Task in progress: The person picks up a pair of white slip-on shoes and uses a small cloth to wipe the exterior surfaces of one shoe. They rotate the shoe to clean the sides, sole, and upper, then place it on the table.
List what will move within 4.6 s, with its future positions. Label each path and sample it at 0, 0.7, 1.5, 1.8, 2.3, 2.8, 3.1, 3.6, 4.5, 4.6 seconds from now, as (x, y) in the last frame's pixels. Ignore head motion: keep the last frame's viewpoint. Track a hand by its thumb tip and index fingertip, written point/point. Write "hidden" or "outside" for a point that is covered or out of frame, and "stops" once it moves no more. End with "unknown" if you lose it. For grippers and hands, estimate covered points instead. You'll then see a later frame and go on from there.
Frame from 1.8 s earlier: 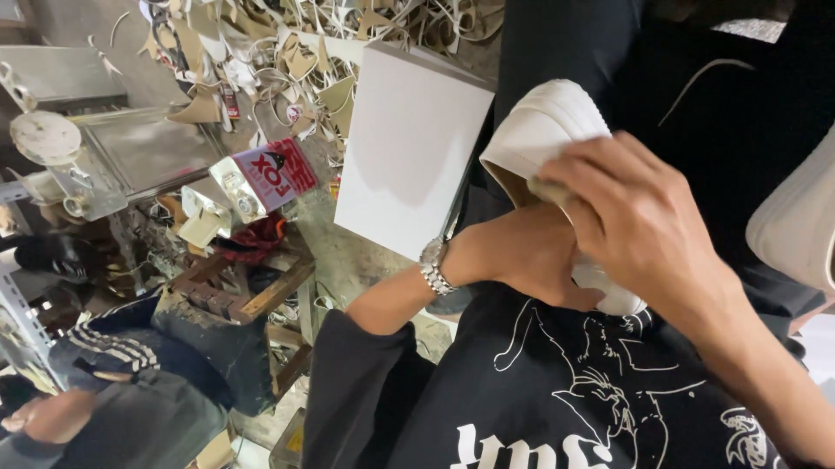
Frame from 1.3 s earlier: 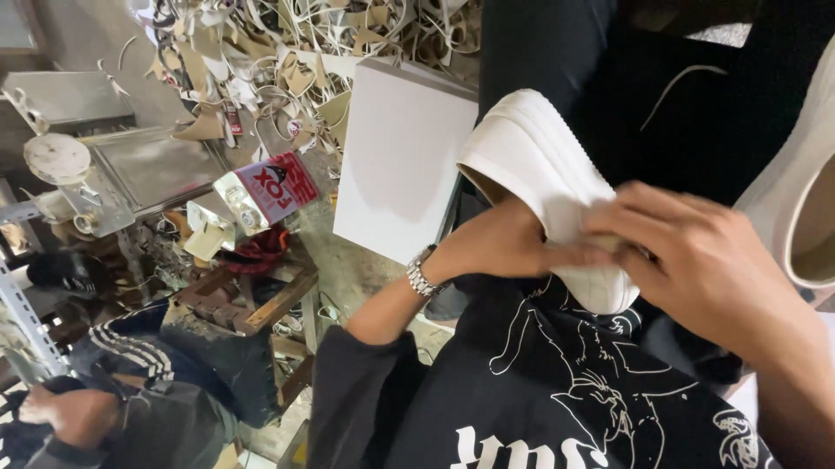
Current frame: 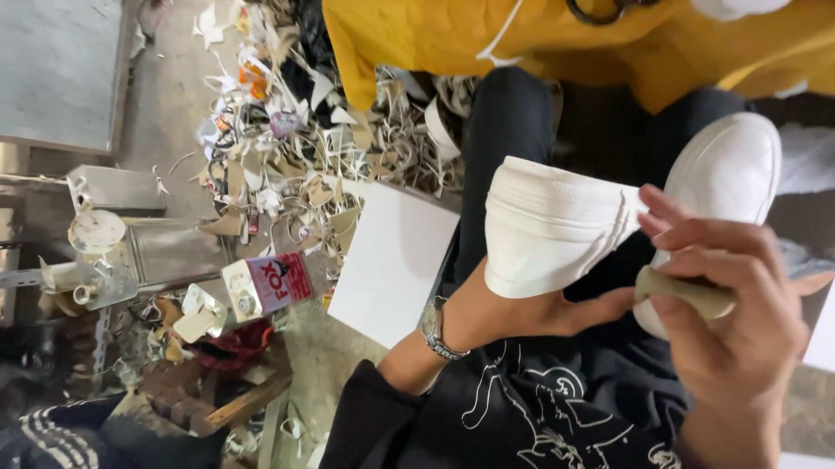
white slip-on shoe: (555, 228) (548, 203) (587, 222) (576, 202) (551, 235) (493, 250) (493, 249) (508, 251) (491, 259) (499, 259)
small beige cloth: (685, 292) (654, 242) (634, 302) (623, 262) (645, 282) (525, 378) (483, 303) (497, 326) (514, 240) (523, 272)
left hand: (635, 309)/(625, 211) (592, 252)/(596, 199) (589, 272)/(593, 260) (564, 263)/(570, 267) (551, 306)/(548, 309) (445, 279)/(481, 248) (444, 308)/(477, 292) (453, 304)/(487, 274) (464, 294)/(481, 280) (481, 323)/(469, 293)
right hand: (664, 288)/(669, 265) (641, 238)/(644, 224) (613, 271)/(627, 257) (592, 257)/(614, 238) (624, 280)/(633, 263) (523, 384)/(519, 364) (501, 304)/(484, 301) (506, 324)/(500, 320) (508, 235)/(511, 228) (521, 260)/(519, 257)

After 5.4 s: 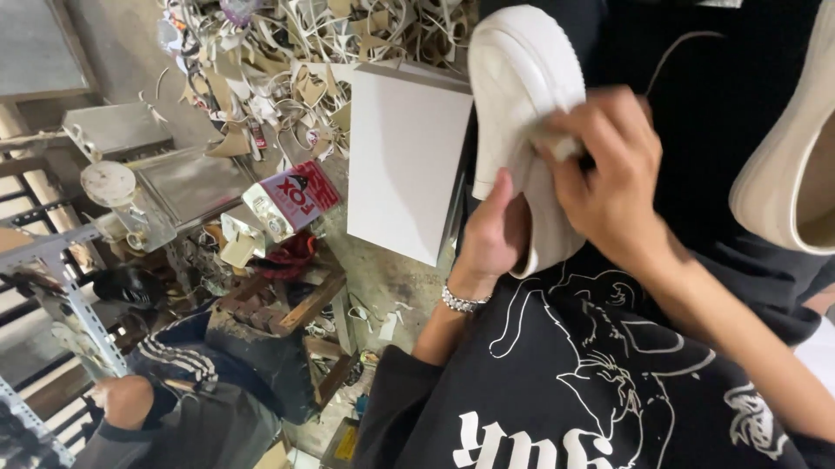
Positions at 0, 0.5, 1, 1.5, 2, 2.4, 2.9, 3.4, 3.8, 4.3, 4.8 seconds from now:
white slip-on shoe: (526, 137) (527, 138) (531, 136) (521, 128) (518, 136) (511, 142) (499, 139) (500, 151) (499, 141) (548, 144) outside
small beige cloth: (555, 141) (544, 151) (545, 212) (560, 140) (554, 151) (555, 184) (526, 164) (518, 304) (518, 179) (528, 229) (612, 233)
left hand: (525, 222)/(508, 183) (490, 176)/(541, 159) (491, 190)/(537, 171) (477, 161)/(526, 138) (467, 173)/(509, 153) (461, 184)/(494, 161) (455, 171)/(481, 156) (435, 161)/(461, 137) (452, 169)/(488, 146) (474, 158)/(551, 176) outside
right hand: (559, 129)/(553, 126) (561, 157)/(538, 143) (567, 207)/(542, 198) (539, 143)/(550, 134) (543, 153)/(551, 151) (557, 184)/(545, 182) (542, 162)/(527, 151) (532, 288)/(524, 298) (531, 174)/(520, 176) (541, 210)/(522, 212) (601, 234)/(609, 221)

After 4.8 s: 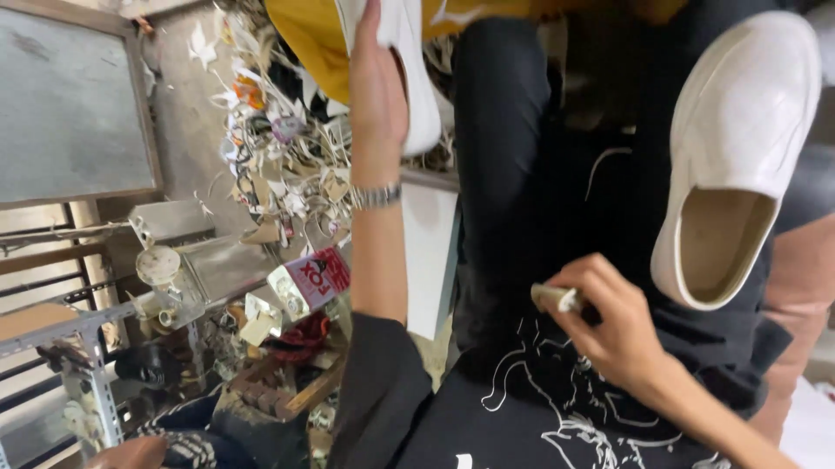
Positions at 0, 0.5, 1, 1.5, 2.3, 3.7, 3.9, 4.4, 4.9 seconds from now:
white slip-on shoe: (407, 59) outside outside stops
white slip-on shoe: (737, 156) (737, 156) (743, 128) (688, 143) (641, 173) (649, 193) (654, 186) (666, 150) (665, 136)
small beige cloth: (556, 298) (611, 288) outside outside (647, 212) hidden (828, 212) outside (715, 150)
left hand: (369, 26)/(361, 15) outside (693, 203)/(732, 183) (705, 194)/(698, 163) (598, 170)/(663, 169) (560, 202)/(648, 187) (568, 175)/(657, 176) (557, 144)/(637, 131) (566, 133)/(644, 117)
right hand: (547, 299)/(553, 289) (611, 291)/(601, 279) outside outside (682, 196)/(674, 190) outside (801, 201)/(823, 205) outside (710, 128)/(723, 140)

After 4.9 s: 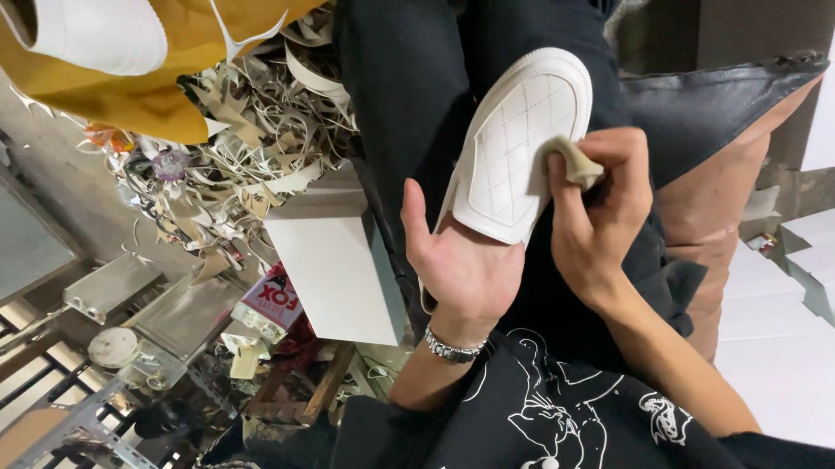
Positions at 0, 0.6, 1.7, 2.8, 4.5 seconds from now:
white slip-on shoe: (515, 163) (515, 167) (517, 164) (528, 204) (530, 251)
small beige cloth: (574, 163) (697, 154) (513, 260) hidden (769, 239)
left hand: (412, 181)/(493, 132) (410, 189)/(483, 142) (416, 188)/(492, 149) (519, 280)/(507, 281) (539, 319)/(556, 295)
right hand: (563, 136)/(579, 150) (684, 151)/(687, 161) (525, 226)/(546, 221) (797, 110)/(780, 119) (778, 236)/(762, 248)

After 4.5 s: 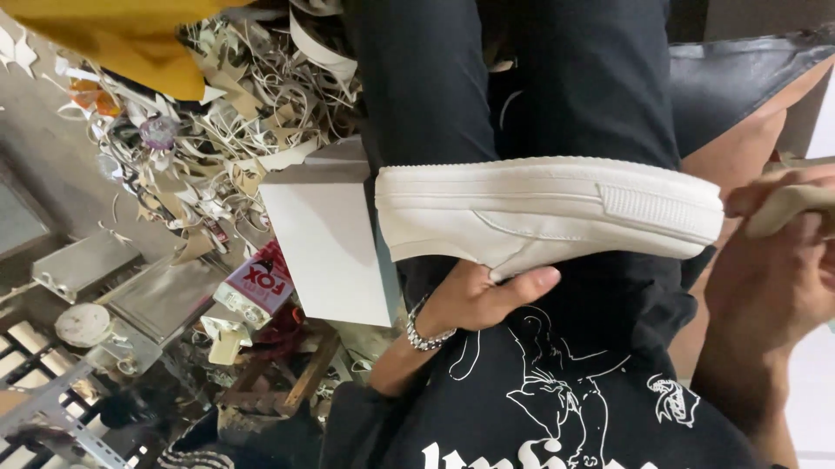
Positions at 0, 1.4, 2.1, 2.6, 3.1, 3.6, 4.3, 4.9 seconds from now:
white slip-on shoe: (548, 212) (529, 212) (543, 225) (536, 224) (539, 228) (549, 237) (550, 217) (544, 223)
small beige cloth: (789, 206) (591, 252) (518, 207) (517, 188) (555, 96) (551, 190) (727, 236) (630, 229)
left hand: (555, 280)/(572, 258) (569, 307)/(516, 283) (565, 315)/(548, 279) (577, 303)/(535, 286) (566, 252)/(519, 254) (553, 228)/(540, 212) (537, 276)/(524, 274) (530, 263)/(520, 281)
right hand: (800, 202)/(781, 216) (589, 254)/(578, 234) (534, 190)/(518, 179) (511, 175)/(518, 177) (534, 107)/(551, 104) (531, 176)/(548, 169) (678, 259)/(702, 221) (596, 232)/(618, 231)

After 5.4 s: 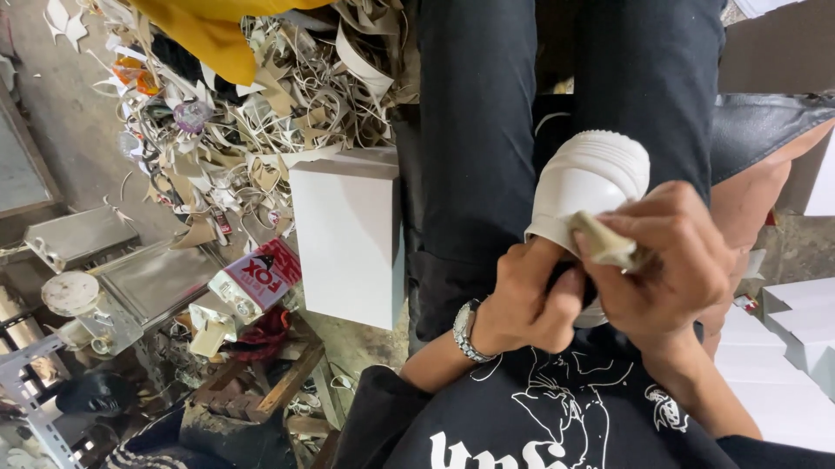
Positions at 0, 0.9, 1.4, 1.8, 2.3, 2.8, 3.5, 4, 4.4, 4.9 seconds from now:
white slip-on shoe: (587, 208) (600, 214) (616, 220) (617, 216) (620, 219) (622, 217) (665, 167) (683, 164) (688, 162) (723, 158)
small beige cloth: (603, 242) (739, 249) (753, 235) (706, 255) (717, 260) (718, 250) (784, 249) (834, 248) (761, 253) outside
left hand: (568, 273)/(571, 277) (571, 274)/(567, 267) (583, 271)/(584, 283) (595, 256)/(568, 275) (588, 242)/(559, 275) (591, 248)/(556, 279) (648, 256)/(643, 246) (698, 310)/(716, 220) (721, 309)/(736, 237) (682, 277)/(691, 232)
right hand: (582, 220)/(617, 234) (694, 247)/(721, 241) (724, 231)/(748, 227) (682, 252)/(702, 240) (692, 256)/(711, 243) (693, 250)/(711, 235) (766, 261)/(771, 238) (795, 247)/(823, 240) (777, 213)/(800, 231) outside

